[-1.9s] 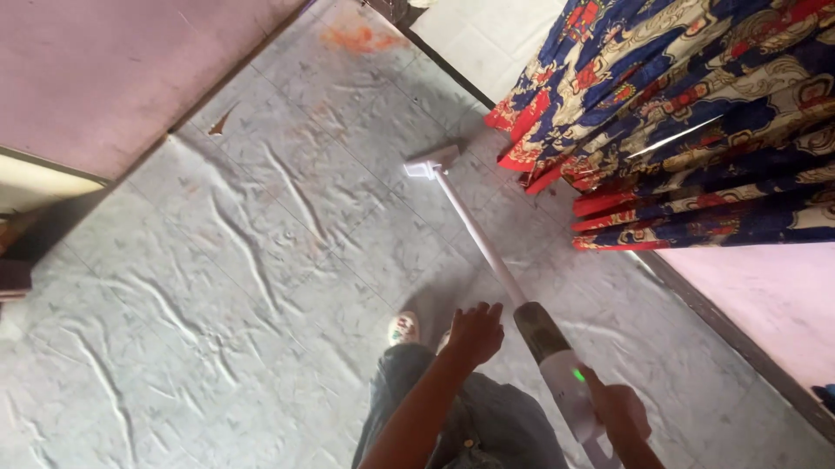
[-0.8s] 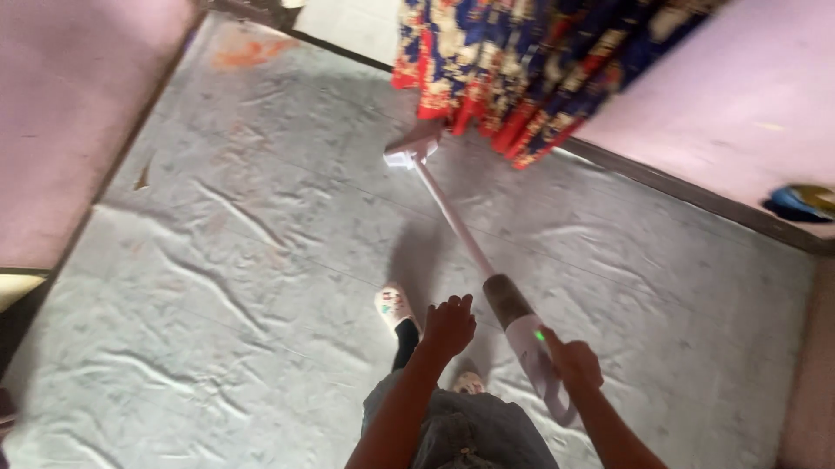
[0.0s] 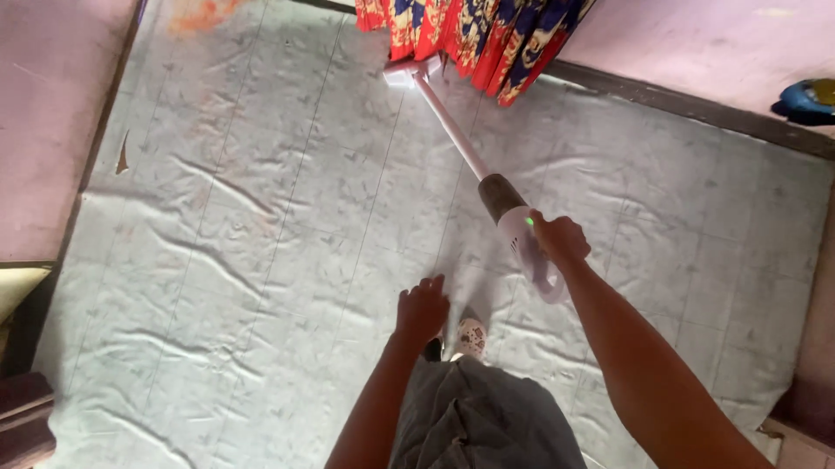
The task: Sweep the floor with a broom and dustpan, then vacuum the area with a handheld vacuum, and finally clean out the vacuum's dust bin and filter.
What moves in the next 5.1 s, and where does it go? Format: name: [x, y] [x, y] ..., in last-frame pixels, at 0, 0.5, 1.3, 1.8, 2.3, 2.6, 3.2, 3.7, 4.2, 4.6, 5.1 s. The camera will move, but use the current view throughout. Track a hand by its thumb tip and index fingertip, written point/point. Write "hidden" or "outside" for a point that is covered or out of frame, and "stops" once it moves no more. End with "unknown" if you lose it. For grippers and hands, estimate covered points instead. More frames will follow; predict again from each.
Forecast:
white vacuum motor body with handle: [530, 248] [578, 340] [540, 308] [395, 254] [439, 259] [421, 266] outside outside outside outside outside
white vacuum tube with floor head: [447, 124] [441, 220] [359, 267] [217, 247] [199, 399] outside outside outside outside outside outside
translucent gray dust cup: [500, 197] [528, 289] [482, 285] [336, 243] [370, 292] [395, 334] outside outside outside outside outside
left hand: [443, 297]/[437, 276] [492, 342]/[484, 324] [454, 369]/[442, 360] [361, 351]/[346, 337] [346, 315]/[317, 303] [386, 362]/[372, 371] outside outside outside outside outside
right hand: [531, 212]/[544, 241] [566, 302]/[594, 324] [522, 285]/[557, 301] [367, 232]/[404, 247] [407, 259]/[452, 247] [413, 278]/[427, 239] outside outside outside outside outside

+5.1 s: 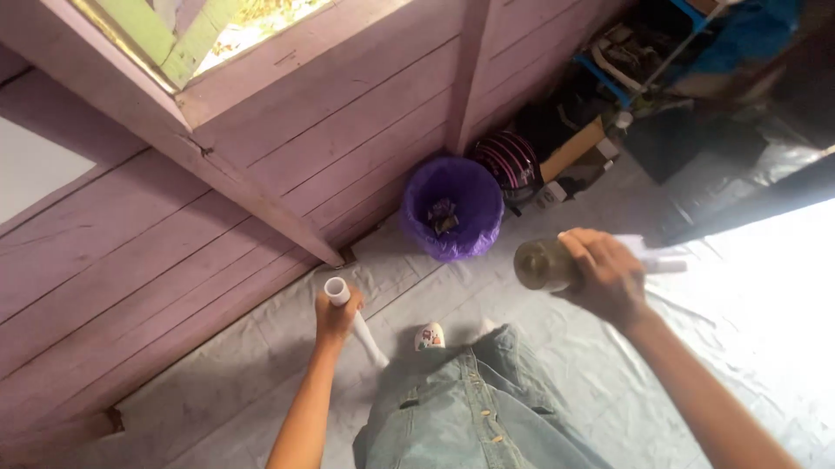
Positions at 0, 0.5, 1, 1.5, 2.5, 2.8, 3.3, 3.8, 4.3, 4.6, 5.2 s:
white vacuum motor body with handle: [639, 255] [588, 162] [561, 124] [534, 142] [525, 156] [526, 157] [485, 186] [501, 242] [481, 255] [496, 254] [530, 228]
white vacuum tube with floor head: [361, 331] [356, 244] [340, 228] [335, 228] [325, 231] [323, 228] [316, 220] stops
translucent gray dust cup: [548, 264] [512, 192] [496, 158] [472, 182] [454, 193] [451, 199] [432, 285] [440, 338] [420, 319] [432, 317] [462, 296]
left hand: [361, 296]/[359, 303] [337, 218]/[335, 231] [311, 202]/[308, 213] [296, 193]/[291, 203] [302, 210]/[287, 193] [297, 201]/[304, 207] [450, 211]/[457, 239] [470, 274]/[478, 287] [457, 288]/[444, 262] [474, 293]/[461, 269] [507, 273]/[490, 246]
right hand: [545, 279]/[565, 238] [524, 215]/[516, 158] [506, 179]/[497, 125] [485, 205]/[468, 149] [471, 215]/[452, 162] [468, 219]/[446, 169] [442, 286]/[406, 262] [466, 358]/[435, 323] [503, 283]/[510, 243] [519, 285]/[536, 244] [542, 268]/[544, 224]

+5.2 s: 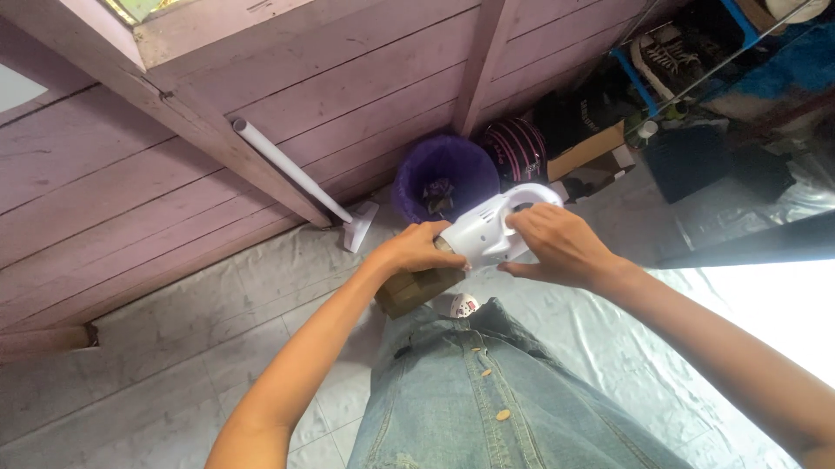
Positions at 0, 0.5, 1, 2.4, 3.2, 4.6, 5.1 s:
white vacuum motor body with handle: [496, 227] [533, 258] [557, 231] [530, 211] [493, 208] [502, 213] [502, 213]
translucent gray dust cup: [416, 283] [469, 259] [481, 235] [452, 173] [445, 176] [472, 159] [477, 156]
white pleated cone filter: hidden hidden hidden [452, 170] [445, 173] [473, 156] [478, 152]
left hand: [464, 268]/[457, 236] [470, 289]/[483, 228] [479, 260]/[489, 212] [467, 184]/[440, 159] [457, 185]/[434, 164] [484, 168]/[462, 144] [489, 163]/[467, 140]
right hand: [500, 270]/[511, 226] [531, 281]/[540, 258] [539, 265]/[563, 241] [522, 229]/[523, 225] [482, 230]/[474, 221] [565, 177]/[566, 178] [568, 192]/[571, 183]

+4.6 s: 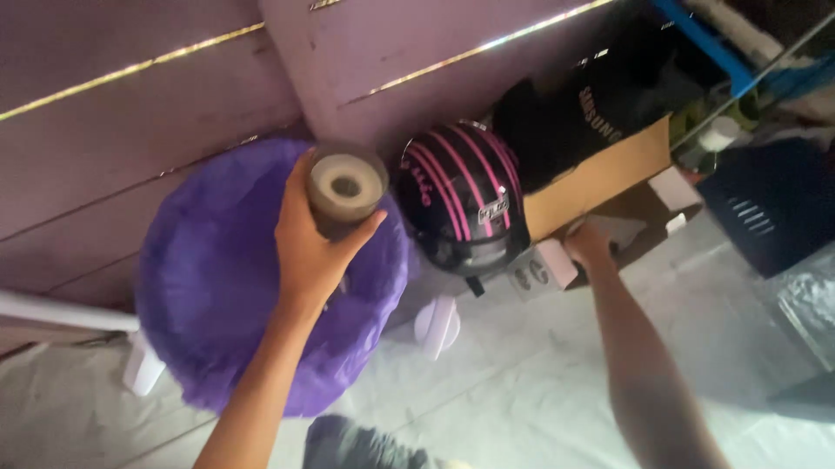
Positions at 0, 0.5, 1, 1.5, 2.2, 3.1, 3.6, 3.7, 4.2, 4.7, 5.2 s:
translucent gray dust cup: [344, 191] [368, 181] [365, 183] [359, 207] [289, 247] [263, 214] [292, 188] [275, 192] [272, 207] [263, 223] [299, 213]
white pleated cone filter: [346, 184] [365, 175] [363, 177] hidden hidden [374, 166] [379, 171] stops
black round brush attachment: hidden hidden [601, 236] [514, 162] [352, 195] [411, 125] [414, 134] [408, 131] [406, 133] [403, 136] [408, 130]
left hand: [379, 213]/[312, 152] [398, 202]/[334, 144] [396, 205]/[326, 148] [384, 237]/[340, 176] [322, 271]/[278, 211] [256, 247]/[272, 172] [283, 204]/[307, 146] [287, 210]/[300, 196] [285, 228]/[259, 186] [273, 231]/[275, 188] [310, 239]/[291, 185]
right hand: [572, 232]/[575, 233] [579, 255]/[581, 241] [605, 246]/[618, 232] [492, 189]/[488, 166] [352, 232]/[347, 223] [394, 161]/[392, 151] [397, 166]/[397, 159] [393, 171]/[392, 161] [392, 166]/[397, 159] stops

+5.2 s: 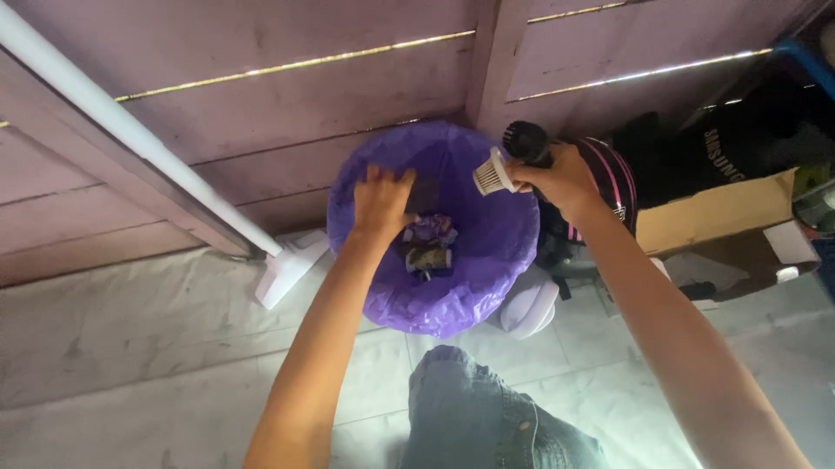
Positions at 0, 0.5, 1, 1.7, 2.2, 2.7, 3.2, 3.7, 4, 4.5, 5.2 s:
translucent gray dust cup: [415, 195] [353, 213] [283, 292] [326, 319] [298, 316] stops
white pleated cone filter: [493, 173] [482, 169] [452, 192] [467, 221] [440, 223] [403, 206] [403, 205] [392, 209] [398, 206] [406, 205] [410, 204]
black round brush attachment: [527, 145] [526, 141] [487, 160] [496, 184] [464, 171] [480, 177] [465, 192] [431, 202] [455, 181] [451, 194] [450, 191]
left hand: [413, 220]/[410, 173] [354, 226]/[338, 203] [274, 286]/[271, 263] [335, 304]/[308, 273] [419, 219]/[417, 197] [394, 205]/[393, 210] [409, 221]/[393, 181] [403, 215]/[392, 191] [401, 220]/[388, 183] [416, 222]/[398, 182] [421, 220]/[394, 180]
right hand: [508, 173]/[511, 166] [501, 160]/[502, 156] [471, 182]/[470, 180] [484, 214]/[480, 205] [458, 210]/[449, 201] [475, 196]/[479, 177] [477, 205]/[460, 173] [454, 213]/[441, 178] [465, 201]/[461, 165] [454, 200]/[470, 183] [449, 197]/[470, 181]

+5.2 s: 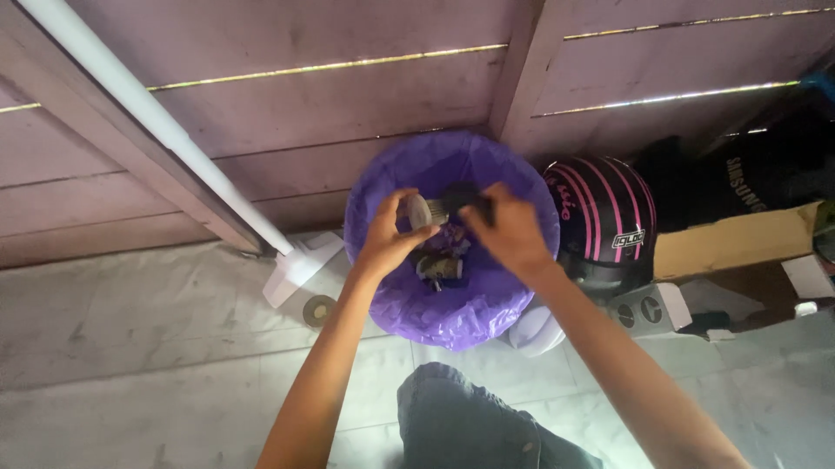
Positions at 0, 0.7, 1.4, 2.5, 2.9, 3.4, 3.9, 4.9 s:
left hand: [437, 228]/[414, 188] [448, 238]/[431, 190] [434, 222]/[408, 184] [435, 240]/[413, 197] [432, 242]/[417, 192] [425, 249]/[419, 196] [439, 253]/[420, 190] [424, 225]/[415, 200]
right hand: [467, 208]/[487, 194] [472, 192]/[474, 196] [479, 215]/[493, 190] [468, 218]/[477, 196] [467, 211]/[479, 196] [470, 217]/[482, 197] [448, 211]/[456, 202] [472, 208]/[490, 199]

